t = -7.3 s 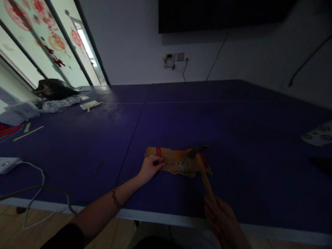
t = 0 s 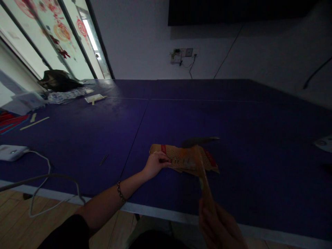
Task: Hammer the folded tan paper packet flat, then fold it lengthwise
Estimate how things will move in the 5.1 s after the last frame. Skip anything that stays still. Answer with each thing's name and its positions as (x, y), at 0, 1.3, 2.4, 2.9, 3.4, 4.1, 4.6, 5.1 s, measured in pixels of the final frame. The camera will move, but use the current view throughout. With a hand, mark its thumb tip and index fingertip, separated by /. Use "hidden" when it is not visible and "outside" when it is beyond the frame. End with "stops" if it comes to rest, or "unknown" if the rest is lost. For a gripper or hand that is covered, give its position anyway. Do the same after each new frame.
wooden-handled hammer: (203, 174) (212, 173) (213, 174) (212, 174) (212, 174) (210, 172) stops
small metal nail: (102, 160) (102, 160) (102, 160) (102, 160) (102, 160) (135, 156) (159, 153) (165, 160)
left hand: (172, 164)/(170, 164) (169, 165)/(168, 160) (114, 173)/(109, 163) (114, 173)/(107, 164) (110, 174)/(115, 167) (111, 165)/(115, 167) (160, 155)/(159, 154) (165, 162)/(165, 159)
right hand: (203, 208)/(200, 202) (210, 186)/(208, 193) (210, 187)/(210, 198) (208, 187)/(210, 197) (209, 186)/(209, 196) (207, 188)/(208, 196) (207, 188)/(205, 195) (207, 191)/(205, 190)

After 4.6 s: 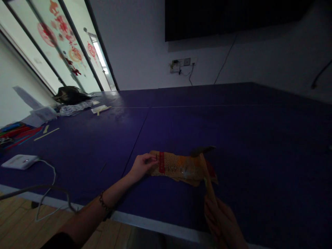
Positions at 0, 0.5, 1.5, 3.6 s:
small metal nail: (156, 160) (162, 168) (164, 169) hidden
left hand: (158, 162)/(157, 162) (163, 170)/(163, 167) (165, 173)/(165, 172) (166, 173)/(163, 174)

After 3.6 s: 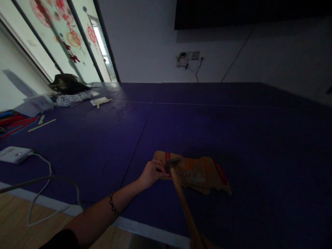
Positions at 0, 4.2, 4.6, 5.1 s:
left hand: (170, 176)/(168, 177) (168, 178)/(168, 164) (130, 160)/(131, 155) (103, 175)/(111, 167)

